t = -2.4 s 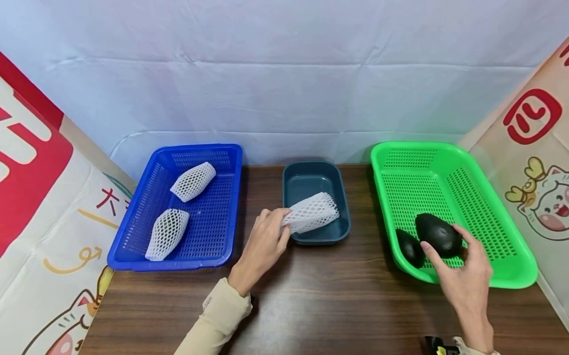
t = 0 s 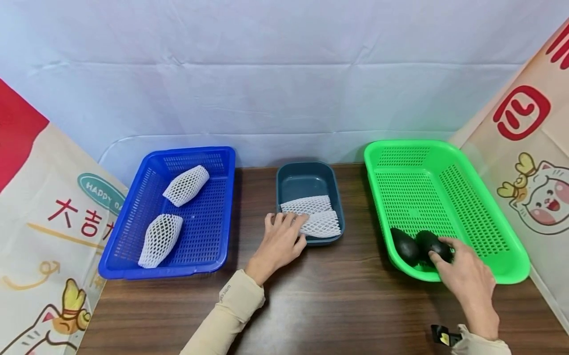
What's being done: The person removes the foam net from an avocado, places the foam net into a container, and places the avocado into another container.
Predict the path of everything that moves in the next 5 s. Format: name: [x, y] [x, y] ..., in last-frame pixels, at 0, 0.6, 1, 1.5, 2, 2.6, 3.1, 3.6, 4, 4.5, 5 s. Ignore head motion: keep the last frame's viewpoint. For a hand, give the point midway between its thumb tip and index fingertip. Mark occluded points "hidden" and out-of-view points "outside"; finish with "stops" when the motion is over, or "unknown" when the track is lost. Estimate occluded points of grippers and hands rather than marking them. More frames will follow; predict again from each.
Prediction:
dark avocado: [433, 247] [433, 247] [434, 249] [439, 247] [452, 241] stops
white foam net: [161, 240] [161, 240] [161, 240] [161, 240] [161, 240] [161, 240] [161, 240] [161, 240] [161, 240] [161, 240] [163, 226]
left hand: [312, 225] [316, 228] [313, 225] [308, 225] [297, 222] [268, 217] [248, 215] [235, 216] [222, 216] [200, 216] [173, 221]
right hand: [441, 243] [441, 241] [440, 240] [437, 237] [406, 232] [388, 233] [392, 232] stops

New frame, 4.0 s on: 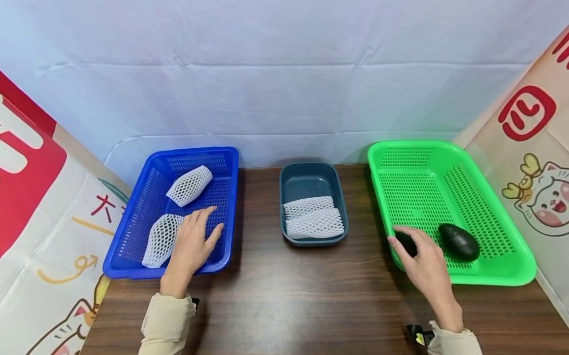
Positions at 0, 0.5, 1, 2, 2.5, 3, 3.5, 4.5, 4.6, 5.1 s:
white foam net: [163, 240] [163, 240] [167, 226] [177, 229] [182, 231] [187, 229] [203, 216] [258, 239] [264, 242] [290, 259]
dark avocado: [164, 238] [164, 233] [165, 228] [175, 231] [180, 232] [185, 230] [202, 217] [256, 240] [262, 243] [287, 259]
left hand: [225, 216] [203, 216] [176, 220] [179, 232] [184, 233] [191, 230] [210, 218] [265, 240] [271, 244] [295, 260]

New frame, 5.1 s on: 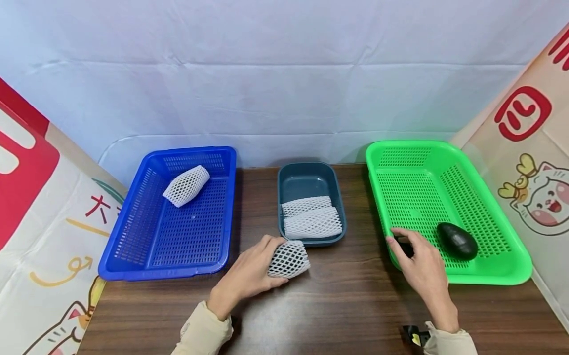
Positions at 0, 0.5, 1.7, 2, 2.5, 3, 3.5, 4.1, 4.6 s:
white foam net: [288, 259] [307, 274] [301, 273] [298, 273] [297, 273] [297, 272] [295, 272] [297, 274] [296, 265]
dark avocado: [285, 259] [304, 274] [300, 273] [300, 272] [301, 272] [303, 270] [307, 270] [312, 272] [321, 265]
left hand: [293, 261] [312, 274] [303, 272] [300, 271] [298, 270] [298, 270] [295, 270] [297, 269] [289, 258]
right hand: [395, 234] [395, 234] [396, 236] [393, 238] [362, 248] [323, 269] [316, 269] [317, 268] [323, 263]

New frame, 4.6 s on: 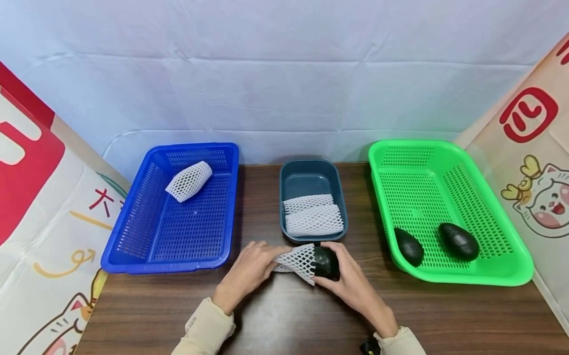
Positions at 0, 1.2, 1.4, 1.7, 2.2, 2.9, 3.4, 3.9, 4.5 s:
white foam net: [297, 262] [286, 230] [289, 222] [289, 214] [294, 203] [306, 187] [311, 184] stops
dark avocado: [322, 262] [394, 229] [409, 227] [429, 229] [453, 236] [444, 238] [442, 239] [439, 240] [436, 240]
left hand: [290, 255] [277, 227] [278, 221] [280, 214] [285, 202] [293, 193] [301, 185] [307, 186] [307, 188]
right hand: [324, 260] [400, 226] [414, 224] [432, 226] [455, 232] [448, 235] [445, 236] stops

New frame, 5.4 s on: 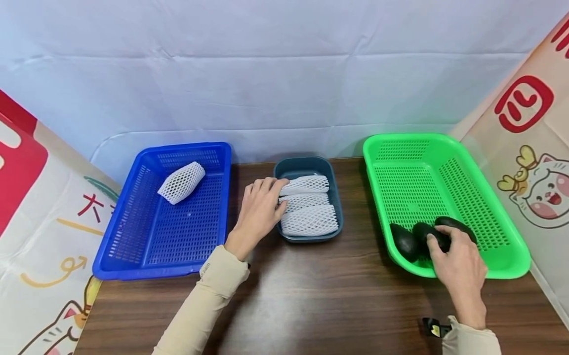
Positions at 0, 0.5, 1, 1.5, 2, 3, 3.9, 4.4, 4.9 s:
avocado in white foam net: [181, 182] [181, 182] [181, 182] [181, 182] [187, 176] [188, 180] [193, 185] stops
left hand: [294, 191] [276, 182] [247, 162] [222, 159] [205, 168] [191, 181] [195, 190] [197, 189] [199, 187]
right hand: [438, 231] [412, 227] [395, 230] stops

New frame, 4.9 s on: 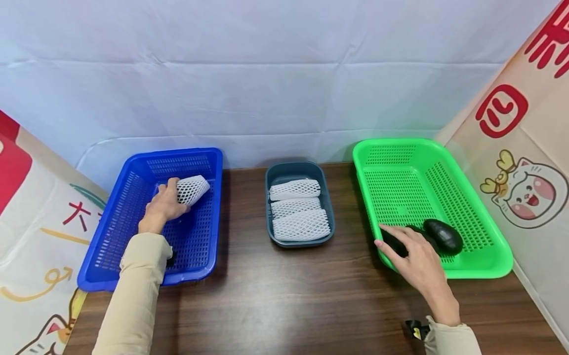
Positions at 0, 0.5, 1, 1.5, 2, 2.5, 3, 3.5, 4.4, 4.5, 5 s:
avocado in white foam net: [188, 191] [189, 184] [201, 179] [235, 205] [270, 247] [288, 276] [293, 281] [293, 281] [289, 278] stops
left hand: [189, 192] [190, 186] [200, 182] [234, 206] [268, 248] [287, 274] [295, 278] [291, 279] [284, 277] stops
right hand: [384, 235] [384, 235] [384, 235] [384, 235] [384, 235] [384, 234] [384, 234] [387, 236] [359, 251] [354, 254] [326, 272]

